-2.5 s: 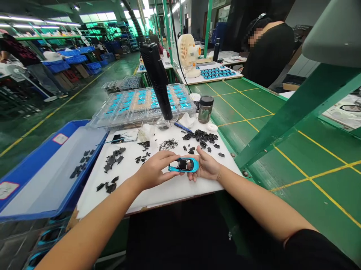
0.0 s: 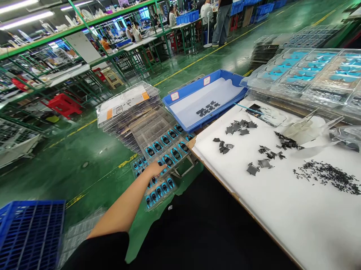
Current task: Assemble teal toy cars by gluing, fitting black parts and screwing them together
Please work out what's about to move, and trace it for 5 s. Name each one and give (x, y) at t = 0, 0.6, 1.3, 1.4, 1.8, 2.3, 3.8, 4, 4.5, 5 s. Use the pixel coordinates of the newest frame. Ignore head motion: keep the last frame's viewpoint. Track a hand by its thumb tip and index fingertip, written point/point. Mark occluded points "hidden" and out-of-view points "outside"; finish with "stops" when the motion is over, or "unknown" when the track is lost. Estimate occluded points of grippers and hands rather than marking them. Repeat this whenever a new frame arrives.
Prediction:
teal toy car shell: hidden (167, 164) (329, 238) outside outside outside (344, 234) (344, 233) (352, 234) (347, 229)
black plastic roof insert: (253, 170) (253, 170) (253, 170) (253, 170) (253, 170) (251, 172) (267, 178) (296, 191) outside (344, 230)
left hand: (164, 168)/(161, 167) (170, 163)/(167, 160) (343, 238)/(307, 228) outside/(344, 257) (254, 176)/(248, 169) (253, 178)/(254, 169) (262, 178)/(264, 176) (285, 188)/(301, 193) (326, 236)/outside (342, 241)/(334, 241)

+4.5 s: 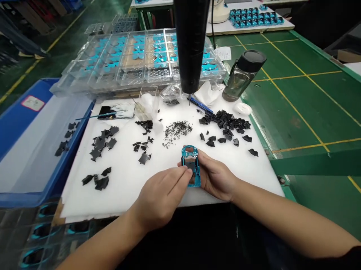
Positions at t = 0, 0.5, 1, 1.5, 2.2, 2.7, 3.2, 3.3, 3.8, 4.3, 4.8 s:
teal toy car shell: (191, 165) (189, 163) (188, 164) (188, 164) (188, 167) (192, 172) (186, 168) (186, 168) (187, 168) (189, 169) (189, 170)
left hand: (182, 185)/(195, 172) (189, 177)/(192, 175) (186, 180)/(191, 179) (186, 177)/(191, 176) (183, 178)/(189, 168) (180, 158)/(188, 148) (172, 157)/(179, 145) (171, 158)/(180, 145) (176, 166)/(181, 144) (181, 175)/(185, 146) (183, 180)/(186, 148)
right hand: (196, 152)/(187, 151) (194, 153)/(185, 151) (194, 154)/(184, 150) (193, 155)/(184, 149) (193, 154)/(183, 152) (200, 155)/(181, 168) (189, 171)/(181, 173) (189, 170)/(181, 173) (189, 169)/(182, 169) (189, 169)/(187, 169) (190, 170)/(188, 171)

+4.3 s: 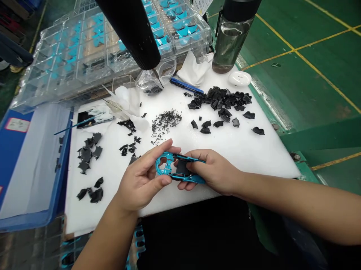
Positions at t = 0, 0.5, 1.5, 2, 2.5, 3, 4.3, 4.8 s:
teal toy car shell: (180, 167) (180, 169) (181, 174) (176, 170) (175, 168) (179, 169) (178, 179) (184, 183)
black plastic roof insert: (182, 168) (183, 170) (185, 173) (179, 169) (177, 167) (181, 169) (182, 176) (185, 179)
left hand: (170, 177)/(170, 142) (172, 183)/(170, 144) (171, 186)/(172, 149) (165, 178)/(162, 143) (165, 178)/(160, 144) (170, 181)/(164, 146) (167, 188)/(180, 158) (177, 189)/(184, 159)
right hand: (181, 167)/(178, 167) (183, 168)/(180, 169) (187, 180)/(185, 178) (181, 174)/(184, 181) (178, 170)/(185, 172) (185, 174)/(190, 179) (198, 181)/(182, 165) (203, 182)/(185, 174)

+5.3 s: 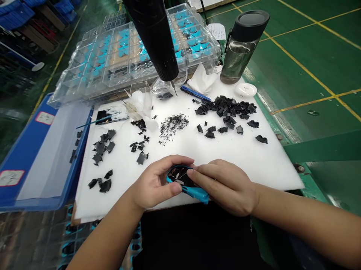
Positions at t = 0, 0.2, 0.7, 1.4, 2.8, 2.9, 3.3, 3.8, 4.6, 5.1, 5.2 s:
teal toy car shell: (187, 183) (187, 184) (187, 186) (190, 179) (190, 176) (190, 176) (192, 176) (192, 172) (190, 159) stops
black plastic roof insert: (187, 178) (187, 179) hidden hidden hidden hidden hidden hidden (191, 159) stops
left hand: (182, 188)/(191, 161) (181, 187)/(190, 162) (178, 184)/(190, 163) (186, 192)/(189, 164) (181, 190)/(183, 165) (182, 189)/(184, 166) (183, 190)/(185, 169) (186, 186)/(187, 168) (180, 169)/(180, 145) stops
right hand: (207, 184)/(189, 176) (207, 184)/(189, 177) (202, 185)/(190, 176) (201, 178)/(190, 170) (204, 169)/(195, 165) (204, 168)/(195, 165) (204, 167)/(194, 165) (202, 165)/(192, 164) (197, 154)/(200, 155) stops

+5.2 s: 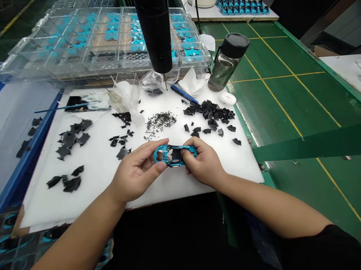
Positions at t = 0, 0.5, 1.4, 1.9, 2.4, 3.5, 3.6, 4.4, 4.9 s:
teal toy car shell: (175, 155) (175, 156) (173, 158) (171, 160) (171, 161) (170, 163) (170, 163) (171, 163) (173, 170)
black plastic roof insert: (177, 155) (176, 156) (175, 158) (173, 160) (173, 161) (172, 163) (172, 163) (172, 164) (171, 170)
left hand: (166, 164)/(168, 141) (165, 164)/(168, 141) (164, 166)/(169, 142) (158, 163)/(167, 143) (159, 164)/(166, 145) (154, 159)/(160, 139) (153, 159)/(160, 139) (155, 163)/(162, 137) (163, 162)/(168, 149)
right hand: (182, 151)/(184, 153) (182, 152)/(184, 155) (183, 155)/(182, 158) (178, 163)/(179, 166) (176, 165)/(178, 170) (172, 171)/(170, 173) (172, 170)/(171, 174) (174, 173)/(171, 173) (173, 177)/(160, 184)

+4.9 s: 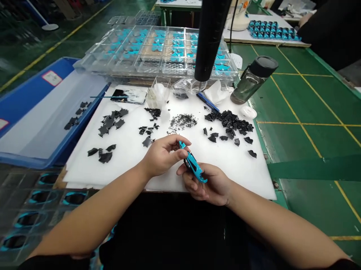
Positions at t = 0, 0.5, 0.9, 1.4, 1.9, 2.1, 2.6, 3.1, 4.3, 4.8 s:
teal toy car shell: (192, 163) (190, 163) (191, 165) (192, 164) (194, 165) (194, 166) (192, 177) (191, 179) (195, 175) (194, 167)
black plastic roof insert: (190, 163) (188, 168) (189, 168) (190, 166) (190, 165) (190, 165) (188, 176) (187, 178) (192, 174) (196, 165)
left hand: (187, 152)/(189, 145) (188, 146)/(182, 155) (189, 146)/(181, 159) (187, 145)/(181, 158) (188, 144)/(182, 159) (187, 143)/(182, 159) (189, 151)/(182, 166) (189, 151)/(183, 167) (189, 149)/(186, 166) (188, 166)/(197, 143)
right hand: (191, 169)/(178, 173) (190, 170)/(176, 178) (192, 176)/(177, 182) (191, 167)/(179, 181) (192, 167)/(181, 183) (192, 168)/(179, 186) (193, 157)/(172, 199) (190, 160)/(169, 202) (196, 156)/(173, 197) (198, 151)/(188, 181)

